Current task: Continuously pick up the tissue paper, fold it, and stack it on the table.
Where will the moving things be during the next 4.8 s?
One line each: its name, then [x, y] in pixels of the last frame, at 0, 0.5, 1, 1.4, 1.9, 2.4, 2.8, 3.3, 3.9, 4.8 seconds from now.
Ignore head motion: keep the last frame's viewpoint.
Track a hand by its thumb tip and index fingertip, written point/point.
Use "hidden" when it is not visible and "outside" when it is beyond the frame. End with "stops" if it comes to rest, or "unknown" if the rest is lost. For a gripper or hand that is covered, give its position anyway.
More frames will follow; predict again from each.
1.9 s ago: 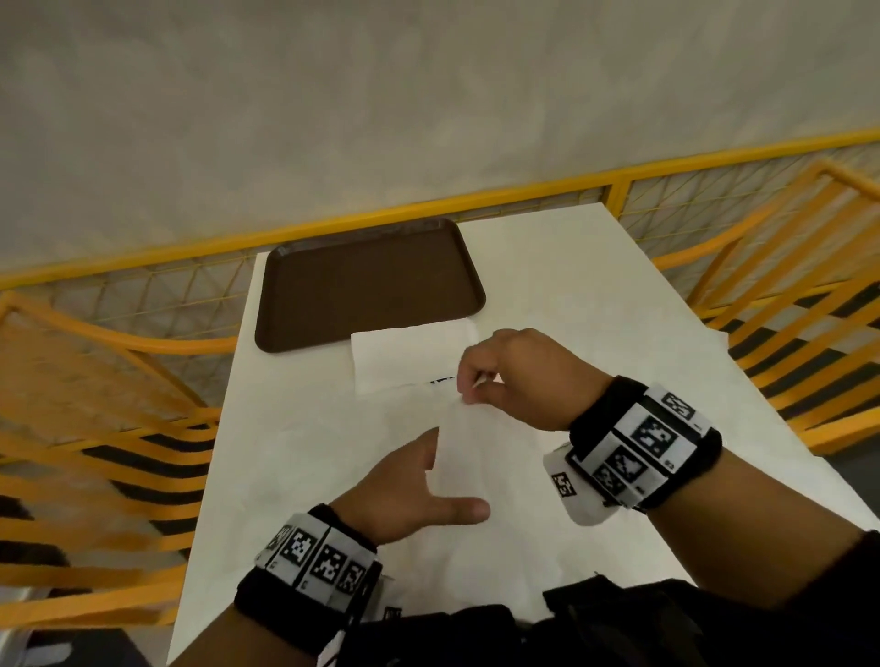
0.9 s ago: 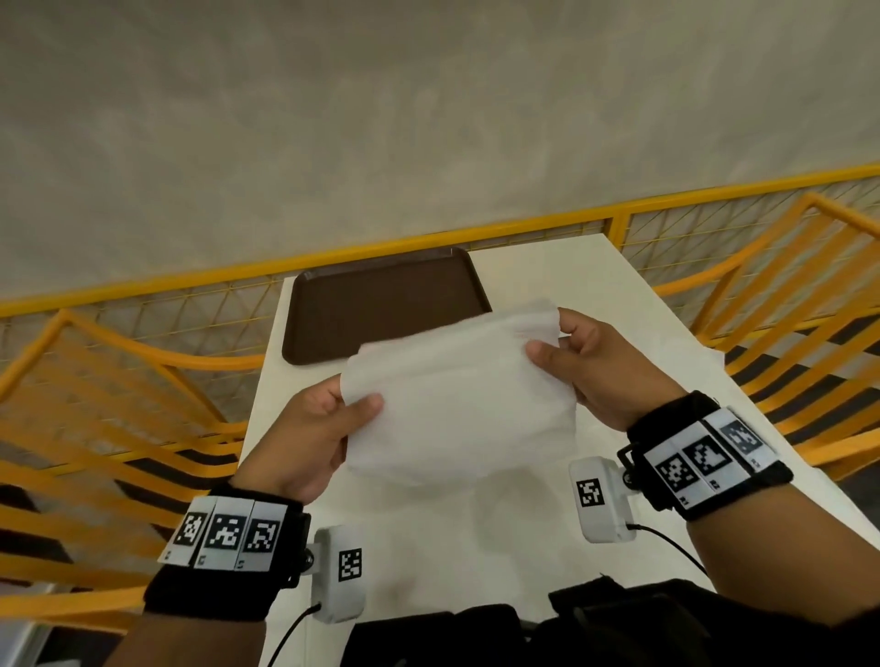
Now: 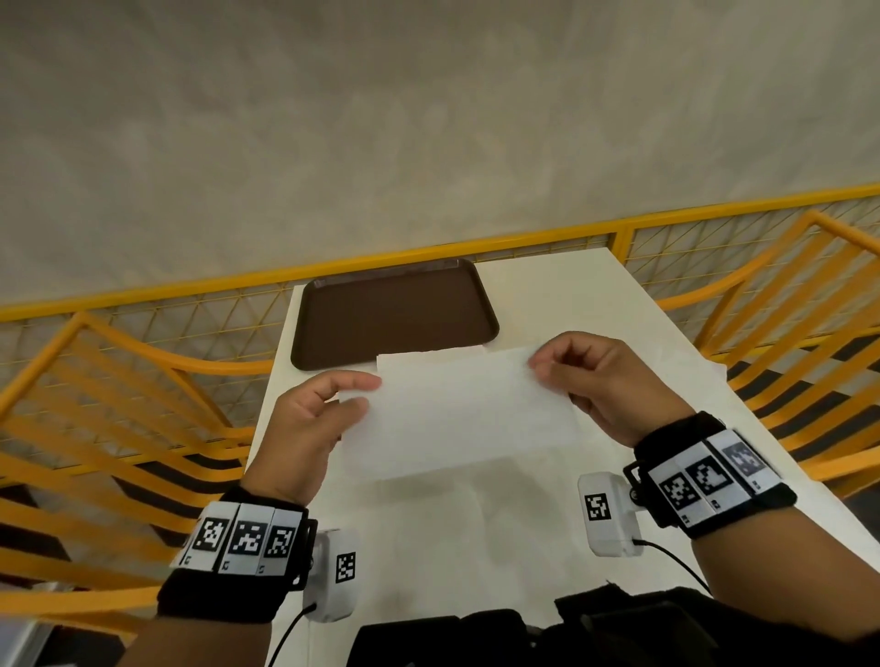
white tissue paper: [458, 417] [441, 412] [436, 372] [433, 361] [434, 362] [434, 372] stops
white tissue paper: hidden hidden hidden hidden hidden hidden hidden [459, 486] [472, 541] [465, 456]
left hand: [373, 400]/[380, 385] [381, 423]/[395, 399] [389, 377]/[392, 367] [393, 366]/[393, 352] [391, 368]/[390, 356] [388, 373]/[391, 365] [391, 380]/[392, 370] [421, 428]/[418, 407] [456, 565]/[434, 507] [425, 455]/[434, 443]
right hand: [531, 363]/[532, 361] [514, 405]/[513, 401] [498, 377]/[487, 375] [487, 376]/[477, 370] [490, 375]/[479, 368] [486, 378]/[480, 375] [484, 376]/[480, 374] [503, 448]/[496, 438] [526, 558]/[497, 516] [502, 394]/[518, 407]

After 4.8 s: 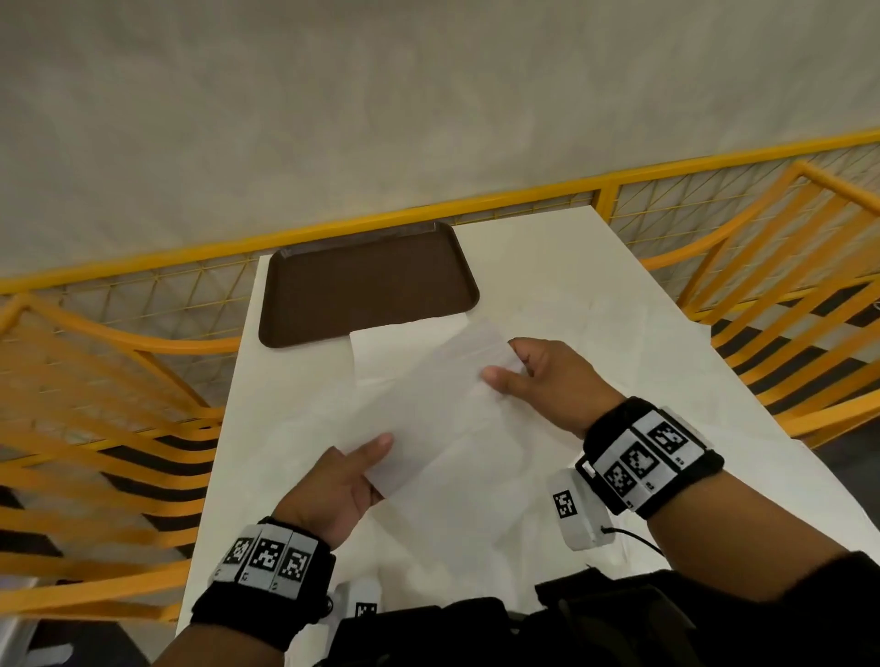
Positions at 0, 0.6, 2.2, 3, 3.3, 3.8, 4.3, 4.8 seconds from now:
white tissue paper: [443, 437] [445, 425] [414, 338] [406, 333] stops
white tissue paper: hidden hidden hidden [544, 336] [542, 326] [538, 328] [521, 317] [500, 324]
left hand: [398, 440]/[410, 423] [369, 423]/[378, 403] [364, 361]/[365, 335] [412, 416]/[404, 410] unknown
right hand: [480, 370]/[498, 383] [507, 391]/[498, 378] [467, 333]/[473, 340] [528, 340]/[540, 323] [539, 345]/[572, 325] [514, 371]/[521, 339] [536, 294]/[540, 304] [506, 282]/[485, 270]

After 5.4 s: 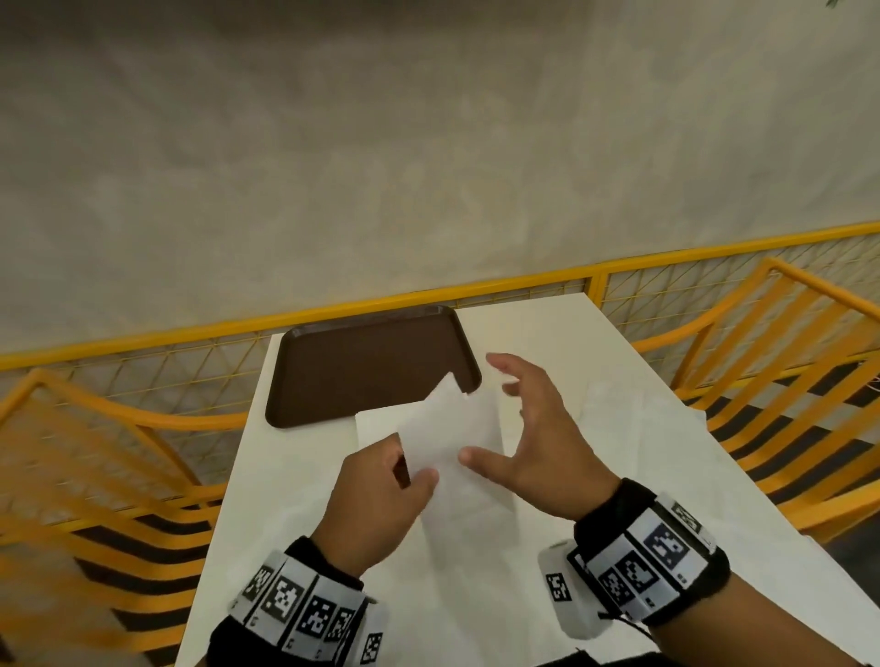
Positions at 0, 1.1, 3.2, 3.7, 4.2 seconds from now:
white tissue paper: [458, 461] [418, 426] [410, 432] stops
left hand: [434, 461]/[434, 457] [373, 433]/[360, 435] unknown
right hand: [457, 452]/[482, 358] [471, 396]/[473, 387] [752, 614]/[796, 604] [733, 609]/[772, 581] [759, 589]/[771, 598]

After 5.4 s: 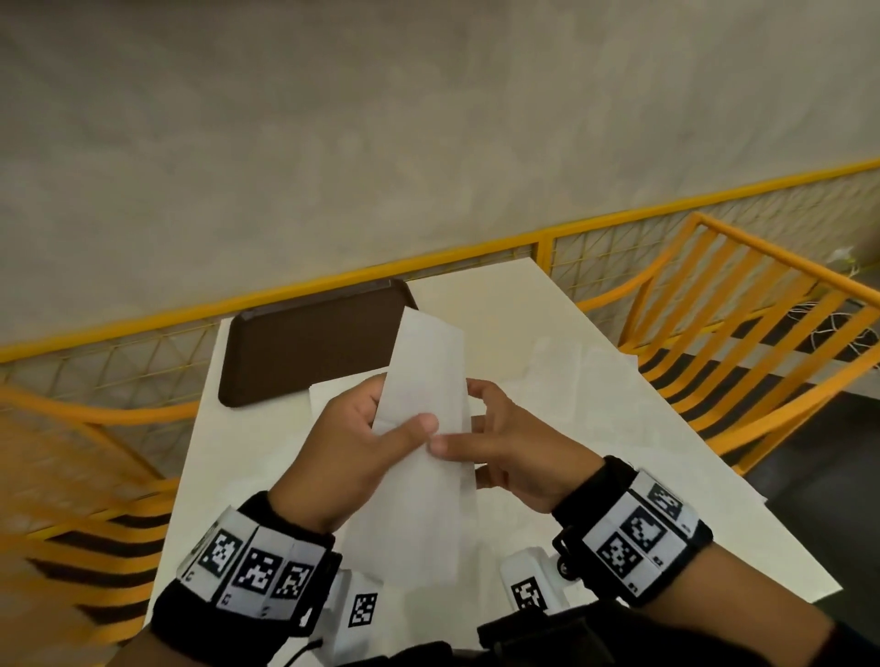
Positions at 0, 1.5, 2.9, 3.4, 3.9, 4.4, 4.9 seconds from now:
white tissue paper: [418, 447] [388, 389] [379, 404] [385, 414] [380, 409] [373, 426] [375, 428]
left hand: [433, 419]/[431, 383] [283, 371]/[256, 339] [306, 386]/[303, 356] [312, 397]/[297, 396] [377, 401]/[379, 392] [353, 393]/[360, 375] [355, 391]/[361, 377]
right hand: [430, 442]/[444, 390] [479, 349]/[500, 344] [448, 349]/[452, 355] [450, 354]/[455, 359] [382, 375]/[397, 329] [410, 368]/[410, 359] [406, 367]/[413, 364]

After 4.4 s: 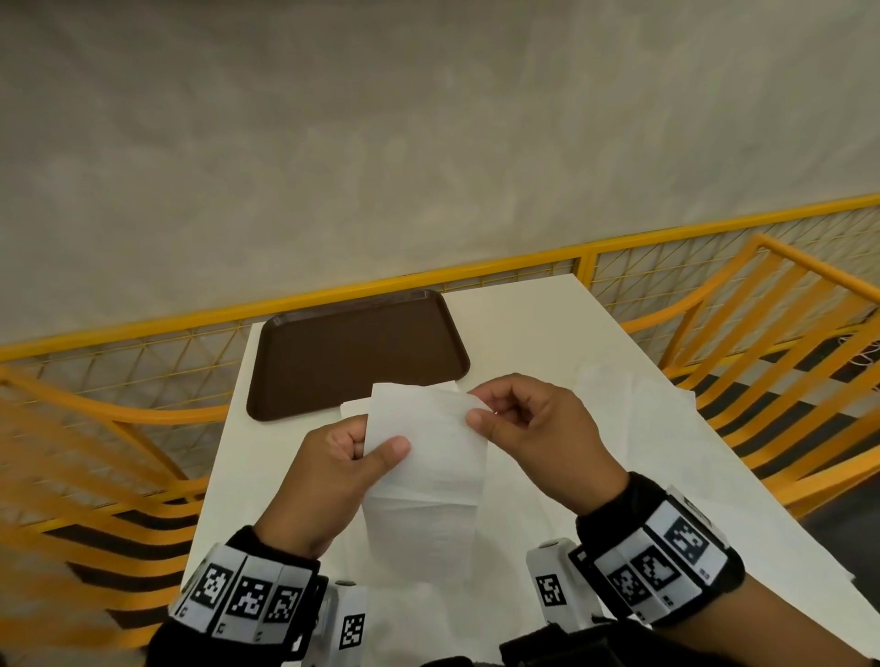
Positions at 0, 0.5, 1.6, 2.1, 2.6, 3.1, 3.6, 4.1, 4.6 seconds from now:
white tissue paper: [425, 481] [428, 485] [463, 475] [439, 426] [438, 388] [441, 388] [444, 397] [451, 406] [448, 405]
left hand: [402, 438]/[411, 418] [405, 437]/[413, 422] [403, 433]/[404, 405] [359, 411]/[356, 411] [343, 413]/[346, 426] [360, 426]/[312, 398] [356, 423]/[311, 392] [390, 430]/[331, 408] [376, 428]/[328, 421]
right hand: [468, 415]/[469, 405] [464, 414]/[474, 414] [453, 435]/[477, 448] [496, 456]/[489, 437] [521, 395]/[521, 399] [533, 384]/[540, 389] [532, 361]/[554, 385] [532, 360]/[552, 375] [530, 356]/[543, 367]

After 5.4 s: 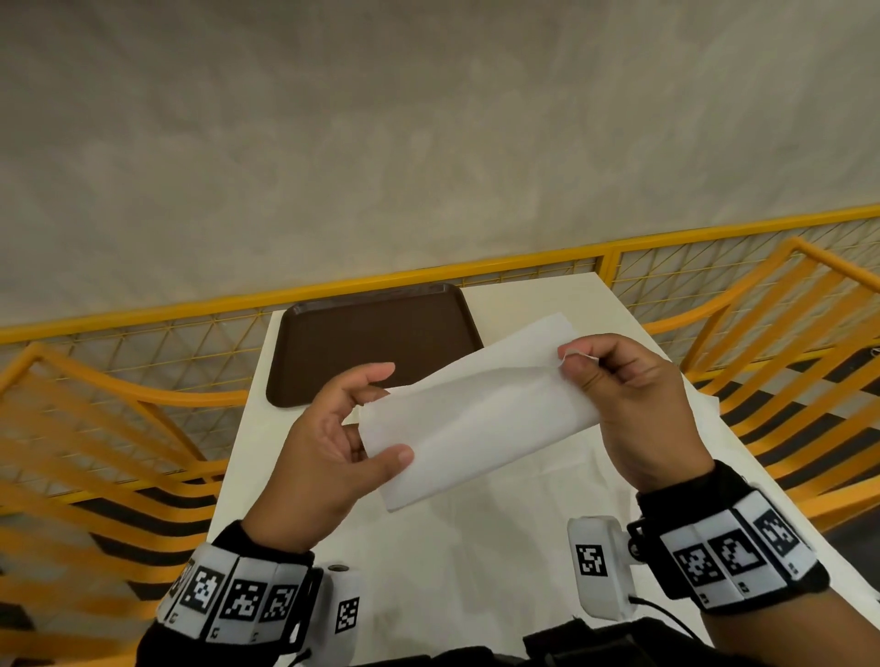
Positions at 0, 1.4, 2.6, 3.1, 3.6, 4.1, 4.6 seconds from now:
white tissue paper: [478, 415] [469, 392] [448, 398] [424, 469] [431, 497] [431, 500] [436, 502]
left hand: [412, 460]/[394, 371] [372, 399]/[376, 409] [361, 408]/[352, 400] [365, 469]/[350, 470] [388, 503]/[392, 501] [401, 540]/[381, 493] [390, 553]/[408, 505]
right hand: [561, 359]/[560, 357] [550, 340]/[575, 358] [525, 334]/[547, 364] [478, 429]/[505, 440] [496, 483]/[474, 472] [463, 574]/[442, 525] [533, 554]/[514, 545]

